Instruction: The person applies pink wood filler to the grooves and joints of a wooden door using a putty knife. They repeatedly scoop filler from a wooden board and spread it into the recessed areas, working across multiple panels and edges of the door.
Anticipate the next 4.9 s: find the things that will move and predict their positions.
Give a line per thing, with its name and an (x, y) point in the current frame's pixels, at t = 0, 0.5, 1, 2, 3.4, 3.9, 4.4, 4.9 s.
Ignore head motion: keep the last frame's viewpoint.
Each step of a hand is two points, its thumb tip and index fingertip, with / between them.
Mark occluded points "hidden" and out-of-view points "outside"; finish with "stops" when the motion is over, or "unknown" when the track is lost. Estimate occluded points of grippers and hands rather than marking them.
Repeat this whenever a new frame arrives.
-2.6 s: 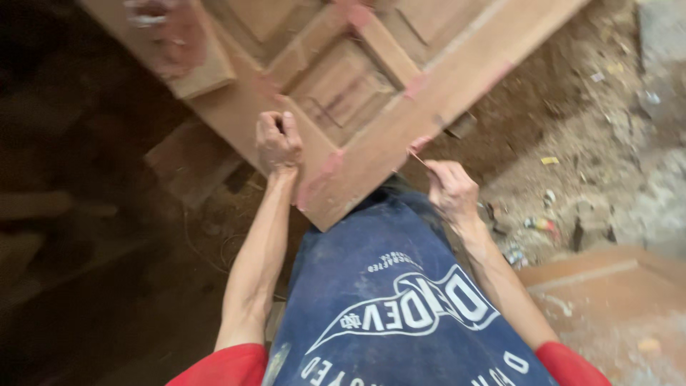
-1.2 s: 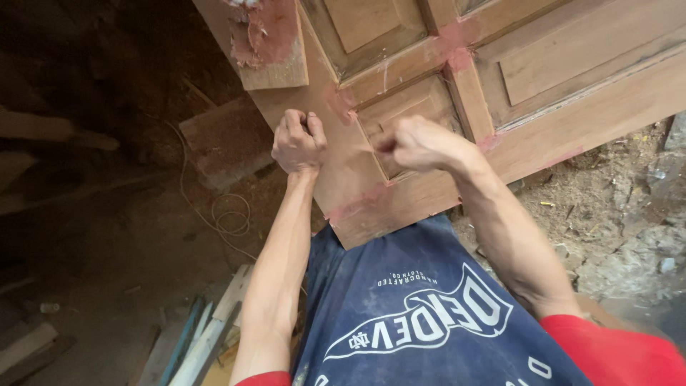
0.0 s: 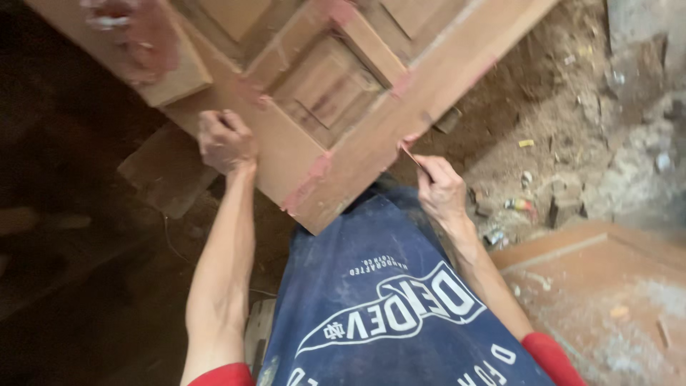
putty knife with dark handle: (416, 162) (298, 124) (278, 118) (282, 97) (283, 118) (295, 109) (431, 141) (354, 168)
right hand: (419, 168)/(415, 158) (293, 124)/(288, 111) (282, 121)/(270, 108) (288, 107)/(273, 87) (280, 124)/(278, 100) (299, 123)/(288, 106) (415, 125)/(419, 115) (357, 159)/(346, 155)

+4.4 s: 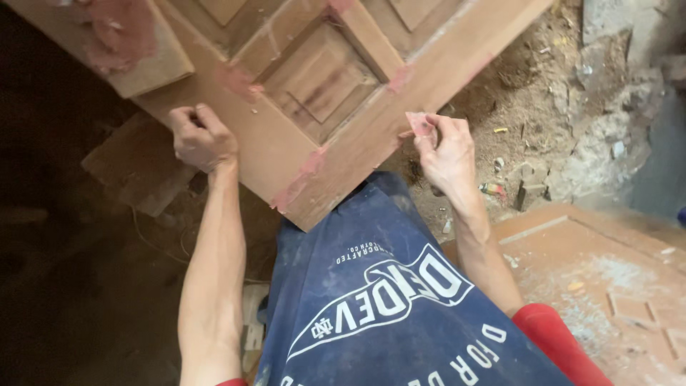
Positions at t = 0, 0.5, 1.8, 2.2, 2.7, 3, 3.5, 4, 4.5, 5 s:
putty knife with dark handle: (428, 143) (349, 169) (263, 3) (236, 18) (325, 117) (262, 191) (113, 193) outside outside outside
wooden board with pink filler: (129, 43) (129, 43) (114, 30) (124, 21) (131, 53) (147, 219) (55, 249) outside outside outside
left hand: (197, 106)/(195, 114) (201, 106)/(200, 113) (183, 60)/(96, 84) (182, 60)/(88, 75) (169, 94)/(101, 113) (166, 264)/(141, 246) (67, 292)/(58, 272) outside outside outside
right hand: (412, 126)/(416, 116) (352, 160)/(340, 155) outside (219, 1)/outside (320, 105)/(319, 87) (253, 188)/(259, 167) (93, 188)/(101, 167) outside outside outside

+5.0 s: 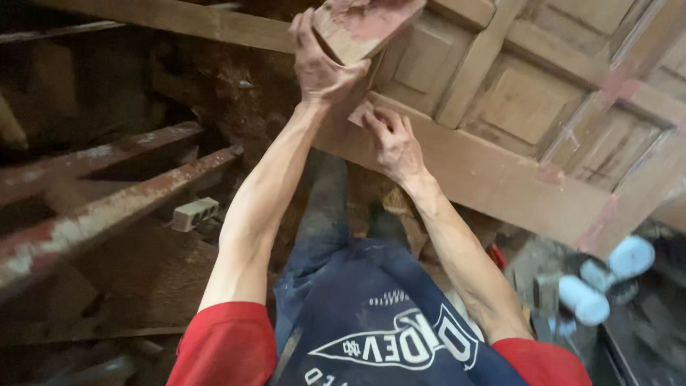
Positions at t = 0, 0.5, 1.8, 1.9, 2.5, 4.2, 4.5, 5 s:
putty knife with dark handle: (371, 124) (371, 122) (371, 123) (358, 131) (358, 126) (394, 189) (392, 178) (382, 110)
wooden board with pink filler: (367, 21) (369, 22) (363, 36) (365, 38) (365, 33) (336, 61) (352, 39) (373, 14)
left hand: (363, 55)/(308, 8) (362, 55)/(313, 4) (362, 58)/(319, 17) (363, 56)/(322, 16) (364, 61)/(319, 11) (350, 65)/(316, 29) (354, 62)/(313, 11) (363, 65)/(317, 6)
right hand: (378, 132)/(369, 114) (364, 133)/(365, 116) (371, 152)/(356, 126) (365, 169)/(352, 138) (356, 148)/(357, 149) (393, 198)/(397, 186) (391, 180)/(390, 172) (377, 112)/(382, 97)

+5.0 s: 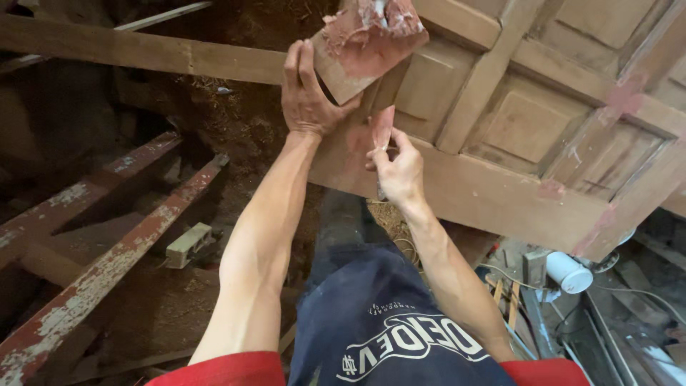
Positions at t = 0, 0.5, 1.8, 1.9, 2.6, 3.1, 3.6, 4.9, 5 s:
putty knife with dark handle: (382, 145) (382, 138) (429, 217) (427, 223) (441, 210) (430, 207) (414, 224) (363, 77) (366, 93)
wooden board with pink filler: (368, 45) (369, 43) (345, 61) (340, 63) (364, 40) (345, 59) (366, 38) stops
left hand: (358, 96)/(305, 43) (358, 92)/(306, 42) (349, 90)/(305, 44) (343, 89)/(305, 43) (353, 92)/(310, 43) (345, 91)/(308, 42) (358, 92)/(312, 45) (358, 88)/(314, 44) (363, 91)/(314, 42)
right hand: (378, 149)/(381, 129) (395, 152)/(378, 140) (423, 222)/(432, 211) (422, 224)/(435, 210) (443, 215)/(437, 196) (427, 215)/(432, 194) (410, 239)/(400, 218) (361, 107)/(360, 89) (368, 110)/(360, 92)

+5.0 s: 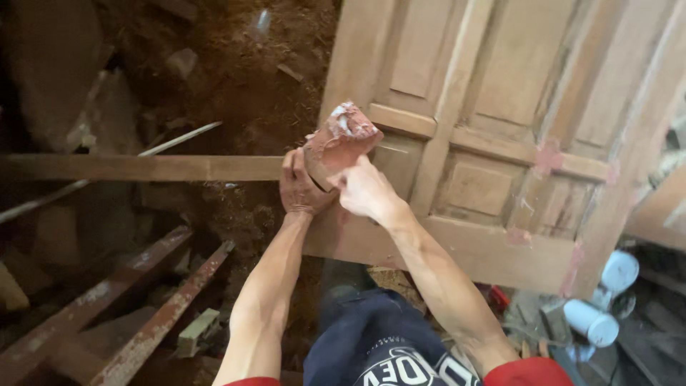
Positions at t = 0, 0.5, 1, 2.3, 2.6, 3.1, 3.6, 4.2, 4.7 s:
putty knife with dark handle: (343, 180) (428, 236) (426, 230) (423, 229) (405, 242) (415, 244) (422, 238) (414, 237) (402, 276)
right hand: (346, 192)/(338, 180) (420, 243)/(429, 229) (420, 240)/(424, 226) (418, 231)/(423, 223) (403, 240)/(403, 227) (412, 244)/(413, 235) (414, 243)/(412, 225) (406, 243)/(407, 227) (396, 277)/(406, 269)

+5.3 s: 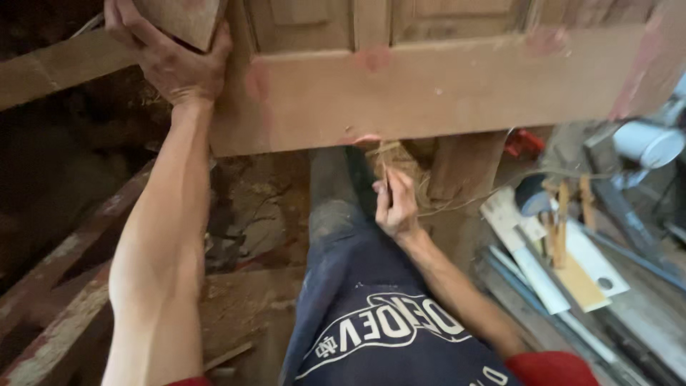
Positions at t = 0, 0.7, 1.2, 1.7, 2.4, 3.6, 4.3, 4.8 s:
putty knife with dark handle: (387, 184) (372, 158) (418, 66) (405, 58) (433, 53) (403, 64) (399, 154) (368, 155)
wooden board with pink filler: (182, 16) outside outside outside outside outside outside outside
right hand: (385, 184)/(390, 168) (372, 164)/(370, 150) (413, 68)/(414, 56) (420, 78)/(393, 46) (436, 66)/(401, 53) (405, 96)/(394, 61) (389, 159)/(401, 138) (368, 168)/(371, 148)

